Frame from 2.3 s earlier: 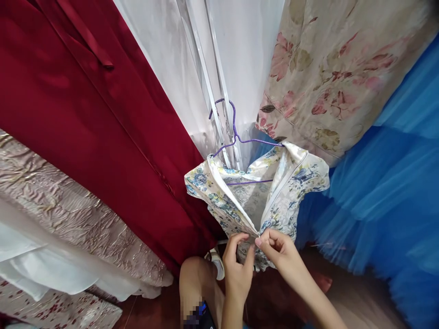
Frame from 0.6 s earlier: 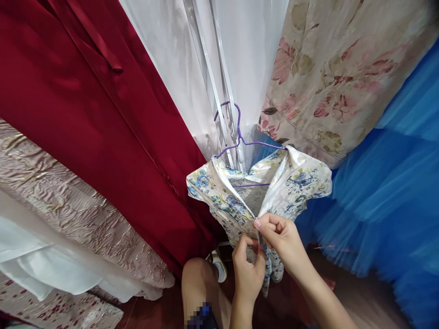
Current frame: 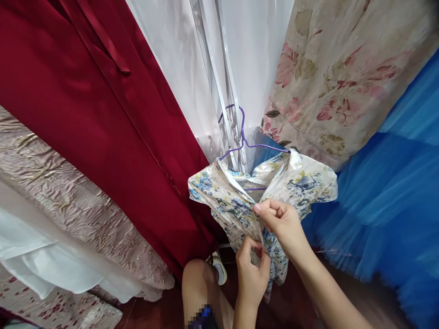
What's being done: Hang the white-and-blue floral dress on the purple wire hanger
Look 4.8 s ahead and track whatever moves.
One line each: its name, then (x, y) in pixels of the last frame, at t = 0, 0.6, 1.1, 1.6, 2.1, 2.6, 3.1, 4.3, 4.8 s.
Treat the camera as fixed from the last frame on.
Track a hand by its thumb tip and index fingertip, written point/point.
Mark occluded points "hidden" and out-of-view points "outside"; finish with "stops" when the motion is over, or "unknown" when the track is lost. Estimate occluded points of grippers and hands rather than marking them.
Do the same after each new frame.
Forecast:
left hand: (264, 251)/(264, 255) (270, 254)/(270, 257) (267, 256)/(268, 259) (267, 259)/(267, 261) (267, 251)/(268, 258) (250, 177)/(249, 166) (248, 169)/(249, 174) (178, 171)/(179, 181) (197, 197)/(196, 198)
right hand: (255, 205)/(262, 219) (257, 188)/(261, 201) (255, 181)/(256, 191) (254, 172)/(254, 183) (257, 174)/(256, 184) (261, 175)/(261, 187) (257, 181)/(263, 194) (260, 217)/(264, 229) (266, 227)/(273, 241)

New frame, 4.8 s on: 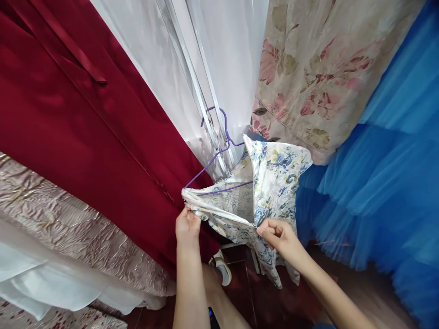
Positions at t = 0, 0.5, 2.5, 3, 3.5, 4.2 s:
white-and-blue floral dress: (257, 206) (262, 200) (283, 297) (310, 301) (278, 288) (244, 218)
right hand: (259, 227)/(266, 241) (270, 222)/(277, 236) (302, 294)/(273, 292) (381, 290)/(314, 290) (335, 264)/(292, 251) (254, 192)/(255, 166)

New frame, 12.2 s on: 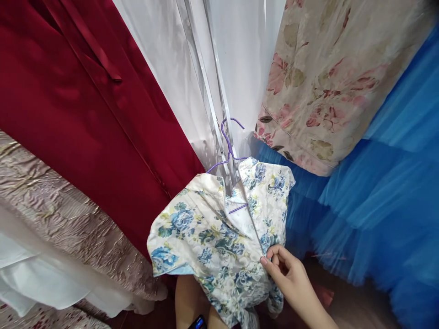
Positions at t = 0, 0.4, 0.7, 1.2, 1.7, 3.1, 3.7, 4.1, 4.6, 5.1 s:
white-and-blue floral dress: (226, 239) (225, 240) (230, 235) (241, 207) (244, 207) (239, 221) (239, 222) (240, 217) (240, 216) (234, 224)
right hand: (263, 259)/(268, 263) (265, 265)/(274, 281) (262, 271)/(274, 288) (265, 256)/(275, 272) (264, 263)/(273, 280) (258, 258)/(255, 263) (254, 257)/(260, 271) (254, 256)/(259, 271) (250, 245)/(259, 264) (240, 209)/(247, 225)

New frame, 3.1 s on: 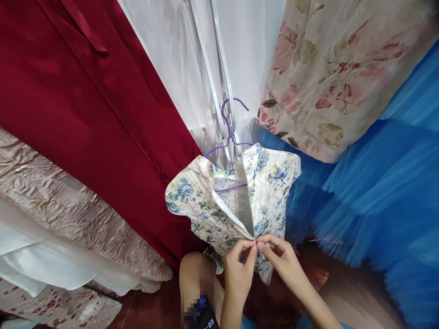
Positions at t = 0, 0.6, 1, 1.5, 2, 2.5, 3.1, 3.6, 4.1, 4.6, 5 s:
white-and-blue floral dress: (240, 208) (241, 209) (241, 205) (241, 203) (235, 211) (235, 210) (240, 205) (246, 198) (244, 205) (237, 197) (255, 214)
left hand: (255, 247)/(258, 250) (256, 249)/(257, 258) (251, 247)/(251, 246) (255, 245)/(259, 249) (254, 249)/(256, 258) (252, 250)/(253, 259) (234, 218)/(234, 209) (242, 174)/(242, 173) (221, 164)/(222, 166) (149, 173)/(151, 183) (202, 197)/(204, 203)
right hand: (259, 243)/(256, 247) (255, 242)/(261, 255) (255, 241)/(260, 255) (252, 231)/(260, 249) (242, 195)/(249, 211) (232, 168)/(232, 181) (248, 170)/(248, 183) (249, 176)/(251, 189) (239, 184)/(242, 194) (245, 211)/(250, 223) (254, 219)/(260, 233)

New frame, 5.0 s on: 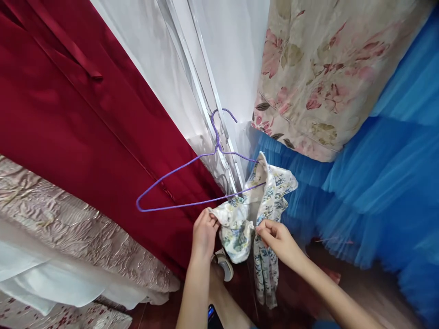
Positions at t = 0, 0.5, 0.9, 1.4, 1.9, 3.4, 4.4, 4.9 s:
white-and-blue floral dress: (257, 219) (269, 254) (286, 288) (307, 284) (261, 262) (249, 230) (260, 219) (267, 217)
purple wire hanger: (215, 175) (215, 175) (215, 175) (215, 175) (215, 175) (245, 174) (242, 161) hidden
left hand: (203, 205)/(205, 211) (252, 232)/(258, 239) (279, 247)/(280, 240) (262, 274)/(262, 270) (194, 235)/(200, 237) (202, 173)/(197, 165) (200, 180)/(202, 181) (187, 190)/(192, 191)
right hand: (256, 225)/(263, 239) (279, 234)/(285, 247) (289, 253)/(269, 259) (310, 260)/(297, 251) (274, 232)/(261, 198) (279, 223)/(260, 200) (302, 164)/(289, 154) unknown

